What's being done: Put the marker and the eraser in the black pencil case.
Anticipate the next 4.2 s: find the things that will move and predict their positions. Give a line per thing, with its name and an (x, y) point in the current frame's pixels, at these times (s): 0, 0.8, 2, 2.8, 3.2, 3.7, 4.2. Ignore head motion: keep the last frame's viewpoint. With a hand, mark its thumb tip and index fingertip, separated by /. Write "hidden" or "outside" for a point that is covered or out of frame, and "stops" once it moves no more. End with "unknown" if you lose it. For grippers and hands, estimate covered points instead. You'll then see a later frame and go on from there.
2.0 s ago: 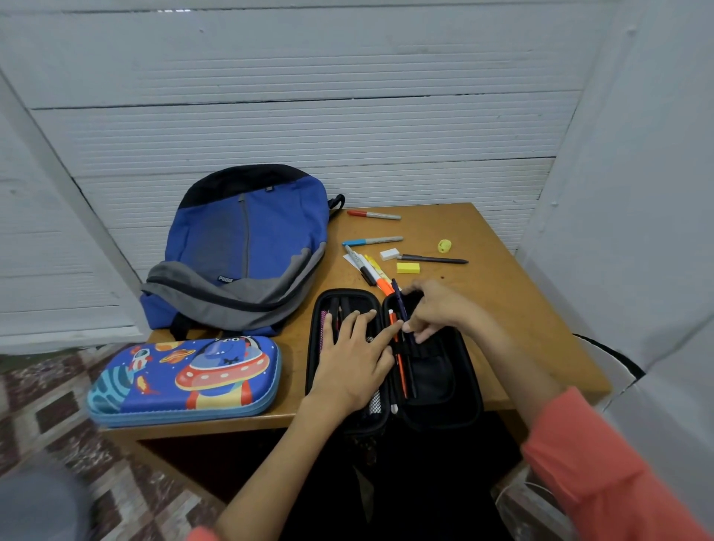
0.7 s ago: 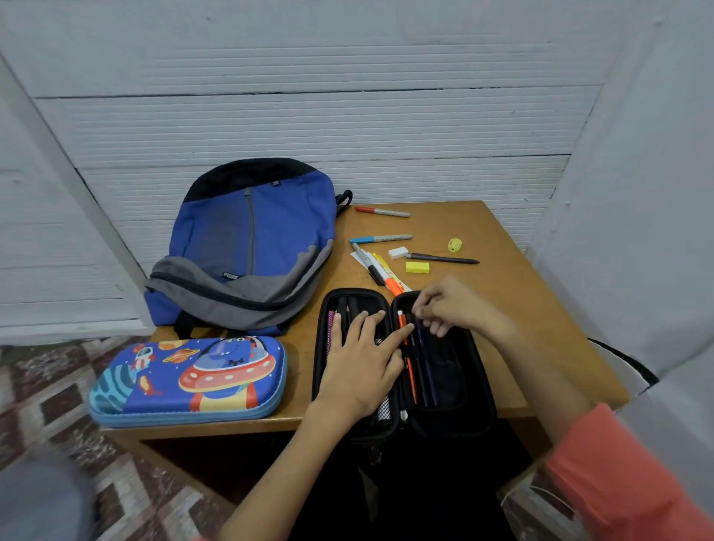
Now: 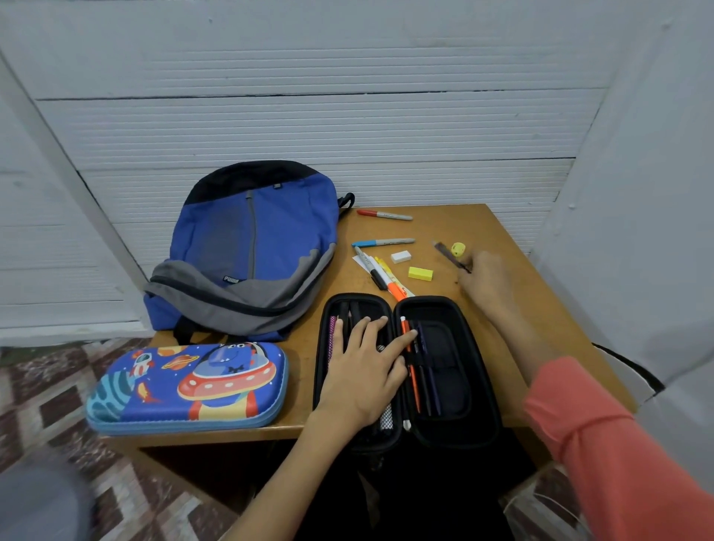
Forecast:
black pen: (453, 259) (433, 319) (440, 367) stops
yellow and white pen: (387, 270) (387, 270) (385, 266) (444, 298) (442, 320) (442, 334) (450, 366)
right hand: (467, 270)/(465, 269) (423, 332)/(425, 283) (395, 271)/(391, 271) (434, 310)/(442, 252) (428, 332)/(429, 282) (435, 301)/(432, 294) (436, 327)/(437, 321)

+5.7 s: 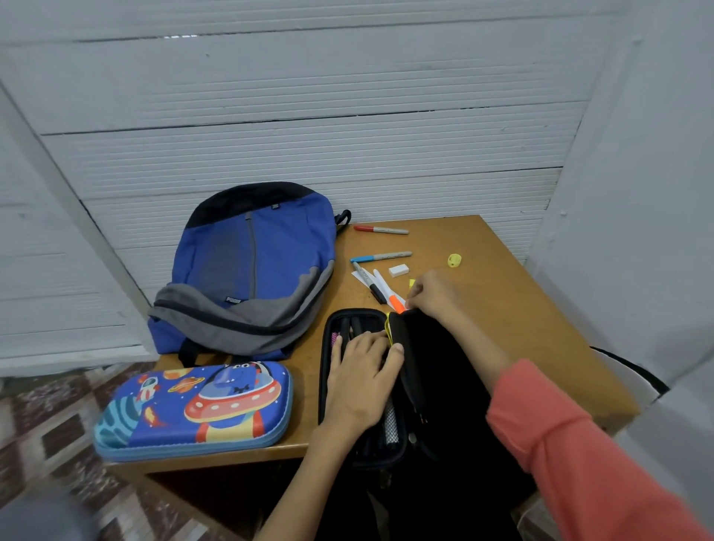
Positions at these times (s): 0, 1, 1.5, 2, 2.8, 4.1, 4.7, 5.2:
red and white ruler: (380, 290) (390, 279) (429, 324) (428, 371) (429, 384) stops
orange and white highlighter: (389, 292) (389, 292) (389, 292) (389, 292) (389, 292) (442, 297) (432, 384) (428, 400)
right hand: (412, 304)/(412, 304) (418, 290)/(419, 279) (458, 335)/(457, 327) (436, 425)/(437, 417) (427, 384)/(419, 369) (469, 272)/(468, 264) (414, 338)/(417, 337) (419, 348)/(419, 349)

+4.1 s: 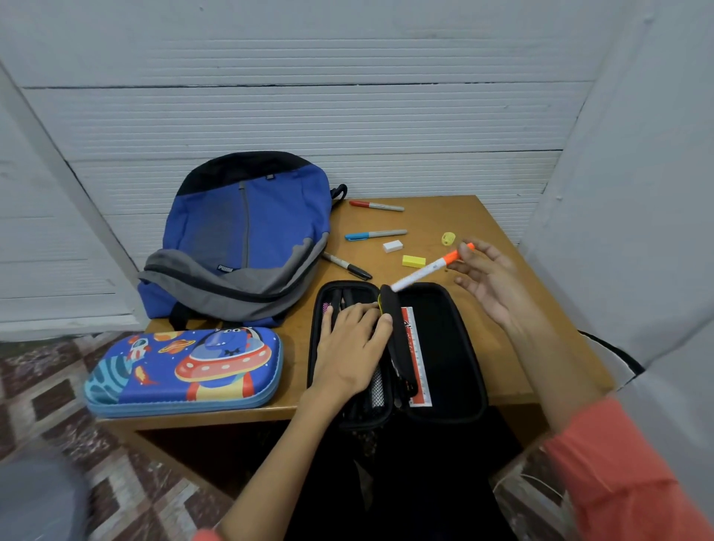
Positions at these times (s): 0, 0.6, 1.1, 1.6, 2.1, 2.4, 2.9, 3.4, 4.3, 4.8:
orange and white highlighter: (433, 267) (418, 350) (415, 366) (412, 372) stops
black-capped marker: (347, 265) (347, 265) (347, 265) (347, 265) (365, 254) (435, 288) (423, 368) stops
blue-capped marker: (376, 234) (376, 234) (376, 234) (376, 234) (376, 234) (376, 234) (376, 234) (376, 234) (374, 233) (374, 220)
right hand: (462, 246)/(461, 240) (404, 310)/(407, 310) (409, 321)/(408, 322) (372, 259)/(376, 261) (390, 244)/(390, 240) (447, 252)/(446, 249) (416, 326)/(416, 321) (412, 328)/(407, 322) (378, 243)/(365, 227) (376, 223)/(370, 212)

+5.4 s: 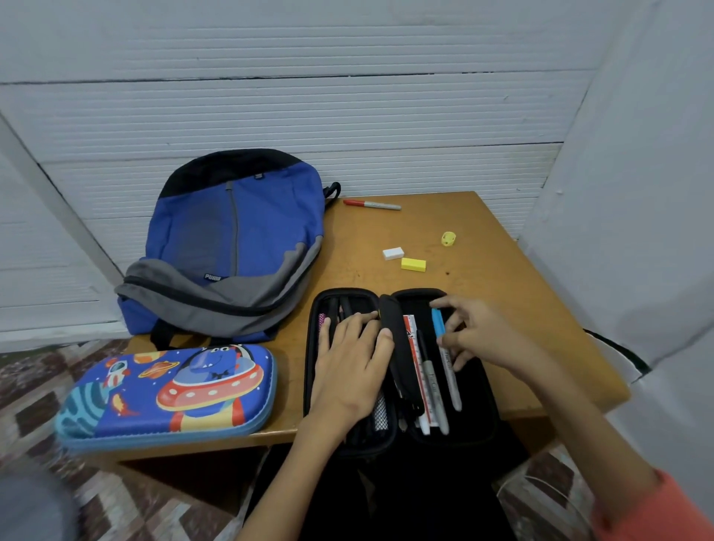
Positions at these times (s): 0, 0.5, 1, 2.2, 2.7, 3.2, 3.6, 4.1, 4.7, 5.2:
blue-capped marker: (446, 359) (440, 385) stops
red-capped marker: (371, 204) (371, 204) (371, 204) (371, 204) (377, 215) (397, 223) (443, 339) (447, 383) stops
right hand: (440, 343)/(428, 304) (434, 358)/(422, 329) (431, 361)/(420, 327) (411, 213)/(390, 183) (392, 222)/(393, 220) (415, 244)/(417, 242) (456, 364)/(451, 345) (447, 369)/(443, 347) (438, 308)/(435, 300) (422, 278)/(421, 267)

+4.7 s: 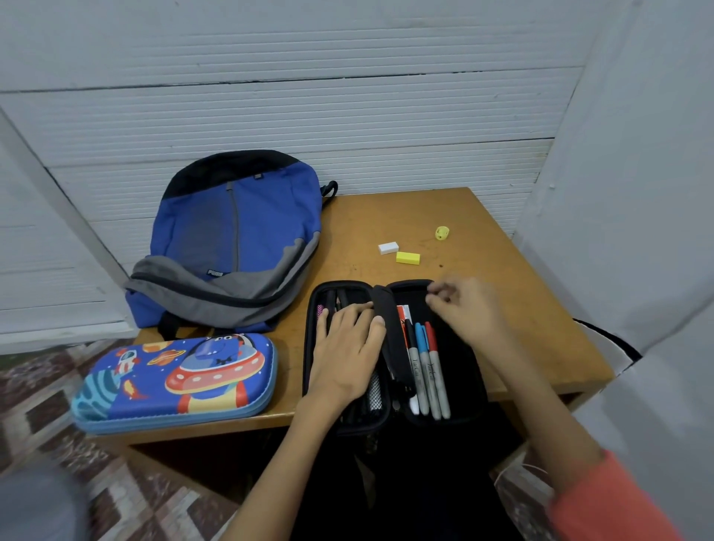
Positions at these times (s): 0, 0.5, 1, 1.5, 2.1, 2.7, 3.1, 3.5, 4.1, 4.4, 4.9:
yellow eraser: (407, 258) (411, 264) (405, 297) stops
white eraser: (388, 248) (388, 248) (388, 248) (388, 248) (414, 270) (406, 306) stops
round yellow sharpener: (442, 233) (442, 233) (442, 233) (442, 233) (442, 233) (442, 233) (442, 233) (440, 235) (431, 269) (430, 299) (479, 354)
right hand: (429, 297)/(427, 289) (416, 271)/(415, 260) (412, 302)/(408, 293) (403, 246)/(395, 237) (419, 276)/(417, 265) (406, 313)/(405, 302) (437, 254)/(438, 243) (437, 247)/(445, 235) (429, 275)/(435, 278) (428, 308)/(436, 309) (446, 291)/(445, 280)

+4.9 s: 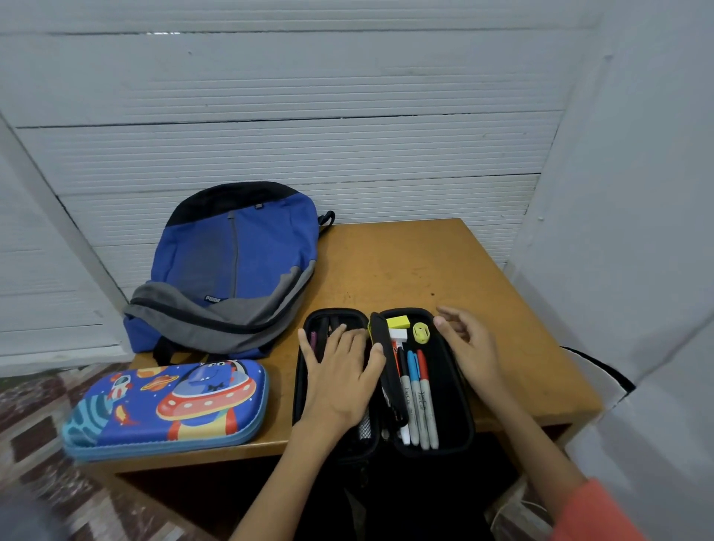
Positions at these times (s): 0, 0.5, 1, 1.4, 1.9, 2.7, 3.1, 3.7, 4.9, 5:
black pencil case with space print lid: (382, 383) (382, 384) (381, 384) (382, 381) (385, 379) (389, 371) (389, 364) (385, 356) (392, 368) (392, 367)
left hand: (376, 343)/(375, 330) (445, 352)/(396, 316) (453, 357)/(400, 318) (345, 364)/(315, 326) (351, 370)/(329, 333) (320, 338)/(330, 325) (322, 305)/(343, 304) (326, 300)/(328, 294) (322, 326)/(314, 312) (320, 340)/(311, 331)
right hand: (436, 320)/(435, 308) (439, 322)/(432, 319) (423, 333)/(429, 321) (423, 333)/(428, 322) (443, 322)/(440, 321) (469, 317)/(460, 312) (474, 315)/(463, 316) (448, 301)/(450, 315) (455, 322)/(454, 306) (460, 340)/(457, 322)

